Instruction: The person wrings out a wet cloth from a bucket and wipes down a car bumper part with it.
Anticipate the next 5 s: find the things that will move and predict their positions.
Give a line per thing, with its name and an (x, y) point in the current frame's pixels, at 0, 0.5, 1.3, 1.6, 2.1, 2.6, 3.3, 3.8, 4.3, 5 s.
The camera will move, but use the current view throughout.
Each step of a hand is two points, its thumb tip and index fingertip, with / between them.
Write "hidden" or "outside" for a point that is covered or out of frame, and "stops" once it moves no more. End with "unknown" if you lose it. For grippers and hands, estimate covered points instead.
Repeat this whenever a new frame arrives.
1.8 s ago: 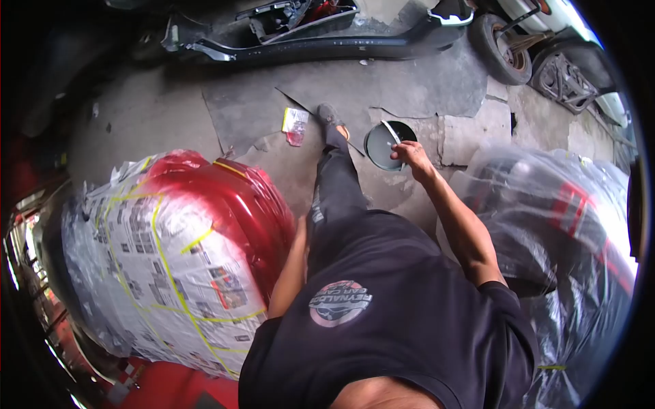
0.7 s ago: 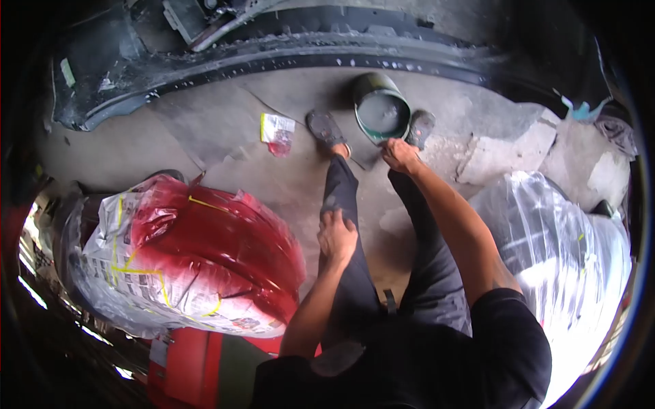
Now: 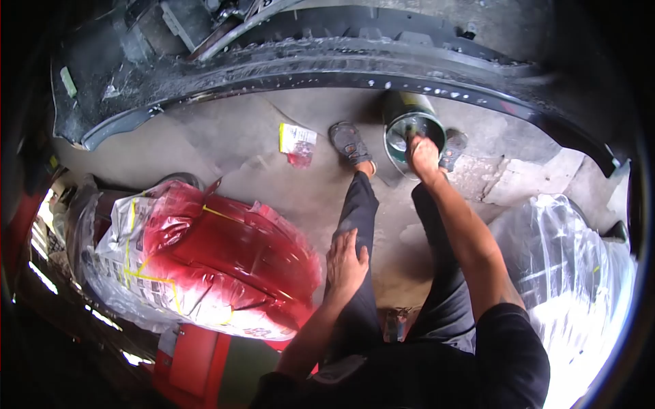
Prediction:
yellow-green cloth: (411, 133) (426, 181) (415, 147) (422, 140) (431, 160) (418, 147) (436, 226) (428, 177) (418, 162) (456, 310)
left hand: (363, 249)/(353, 229) (406, 163)/(421, 148) (418, 153)/(415, 148) (421, 157)/(417, 149) (435, 162)/(431, 140) (419, 126)/(411, 134) (467, 199)/(492, 194) (435, 135)/(439, 145) (408, 115)/(408, 123) (505, 286)/(531, 309)
right hand: (413, 142)/(414, 142) (439, 222)/(437, 204) (428, 130)/(418, 137) (429, 141)/(421, 136) (426, 169)/(417, 157) (413, 157)/(418, 147) (444, 248)/(419, 236) (419, 193)/(421, 198) (415, 170)/(426, 167) (467, 319)/(440, 329)

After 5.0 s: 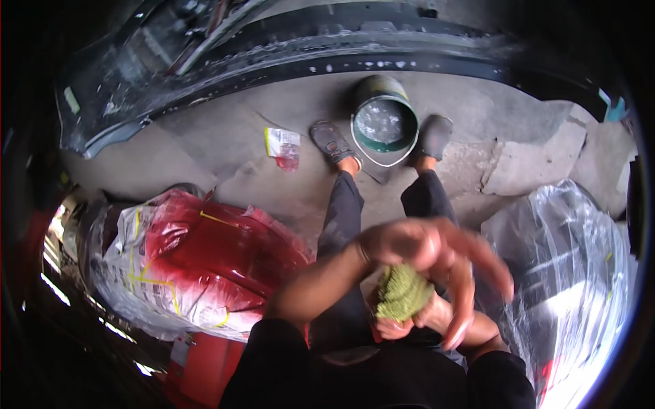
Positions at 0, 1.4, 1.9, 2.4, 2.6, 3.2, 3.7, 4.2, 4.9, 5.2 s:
yellow-green cloth: (402, 293) (385, 170) (379, 188) (394, 170) (398, 173) (359, 307) (377, 208) (382, 159) (259, 193) (177, 113)
left hand: (430, 246)/(505, 291) (391, 81)/(382, 95) (327, 51)/(334, 69) (398, 91)/(392, 94) (373, 137)/(385, 125) (412, 290)/(414, 297) (385, 119)/(390, 129) (396, 163)/(387, 143) (265, 190)/(246, 178) (180, 113)/(170, 121)
right hand: (419, 307)/(382, 316) (376, 179)/(389, 171) (378, 199)/(387, 188) (390, 177)/(391, 175) (397, 182)/(389, 183) (427, 303)/(380, 321) (388, 179)/(387, 166) (387, 187)/(390, 171) (279, 199)/(261, 185) (214, 87)/(203, 75)

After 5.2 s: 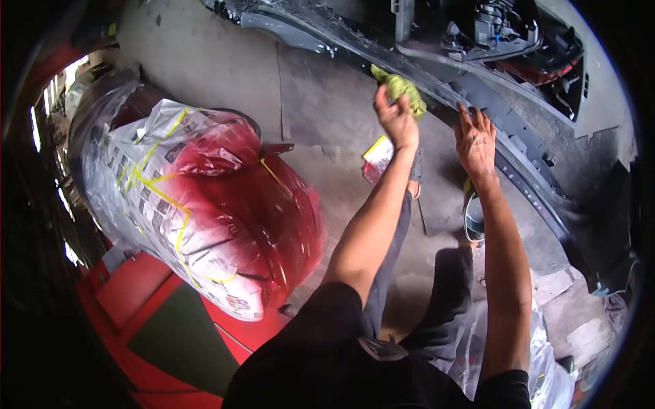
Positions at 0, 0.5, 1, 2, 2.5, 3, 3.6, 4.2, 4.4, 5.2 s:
yellow-green cloth: (400, 91) (303, 44) (291, 32) outside outside outside outside outside (279, 7) (380, 63)
left hand: (404, 95)/(383, 87) (308, 42)/(293, 41) (292, 29)/(276, 27) (245, 22)/(240, 18) (228, 11)/(224, 2) outside outside (252, 22)/(242, 5) (269, 24)/(263, 7) (418, 95)/(412, 67)

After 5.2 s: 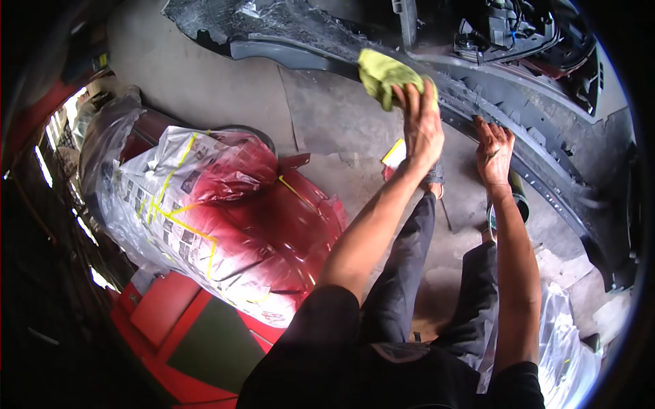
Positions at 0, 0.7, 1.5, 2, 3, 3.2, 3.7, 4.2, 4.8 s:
yellow-green cloth: (392, 79) (463, 119) (446, 108) (510, 156) (539, 187) (570, 222) (573, 233) (616, 295) hidden
left hand: (437, 111)/(428, 81) (492, 154)/(488, 124) (482, 136)/(455, 114) (511, 165)/(508, 153) (516, 205)/(518, 188) (534, 192)/(544, 174) (526, 163)/(524, 145) stops
right hand: (489, 137)/(479, 115) (517, 146)/(515, 128) (525, 239)/(526, 226) (544, 246)/(551, 232) (538, 209)/(540, 195) (570, 236)/(574, 227) (571, 240)/(574, 228) (613, 299)/(619, 293) unknown

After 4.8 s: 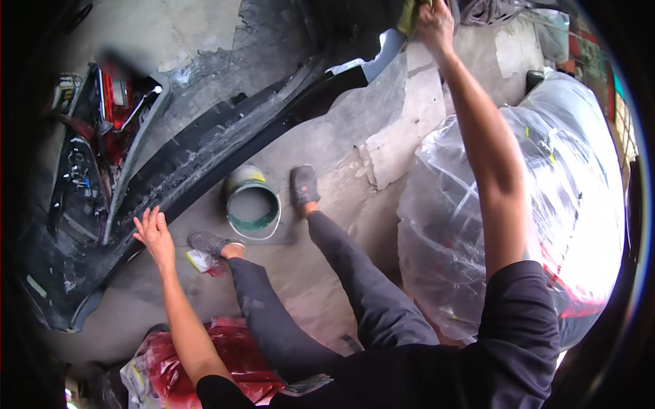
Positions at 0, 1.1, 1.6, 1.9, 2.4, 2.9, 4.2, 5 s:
yellow-green cloth: (409, 15) (135, 240) (239, 136) (145, 216) (160, 197) (178, 183) (131, 198) (188, 164)
left hand: (162, 214)/(157, 206) (129, 254)/(139, 220) (149, 232)/(152, 239) (150, 228)/(155, 236) (152, 229)/(156, 235) (149, 229)/(155, 233) (154, 223)/(160, 222) (155, 221)/(158, 220)
right hand: (416, 10)/outside (151, 265)/(136, 247) (235, 140)/(241, 137) (144, 221)/(149, 226) (165, 187)/(160, 195) (180, 182)/(173, 189) (132, 237)/(129, 233) (187, 171)/(184, 173)

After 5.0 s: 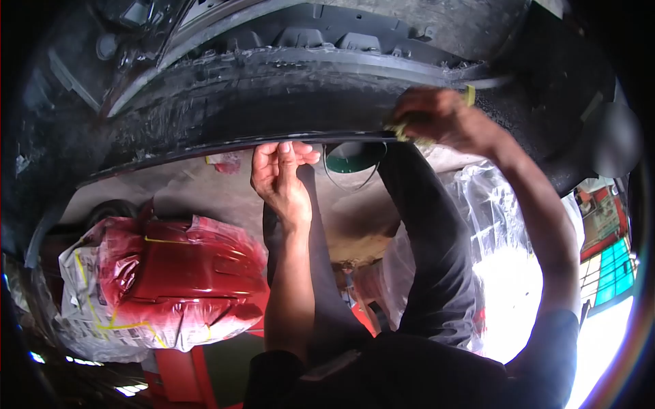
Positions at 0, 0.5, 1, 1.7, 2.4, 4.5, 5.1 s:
yellow-green cloth: (420, 123) (458, 111) (356, 65) (370, 52) (478, 92) (487, 112) (425, 114)
left hand: (283, 142)/(289, 142) (304, 147)/(310, 145) (316, 141)/(319, 142) (315, 140)/(317, 141) stops
right hand: (411, 128)/(396, 119) (442, 105)/(431, 110) (359, 87)/(335, 67) (377, 71)/(369, 68) (455, 90)/(446, 84) (479, 121)/(468, 113) (428, 123)/(419, 123)

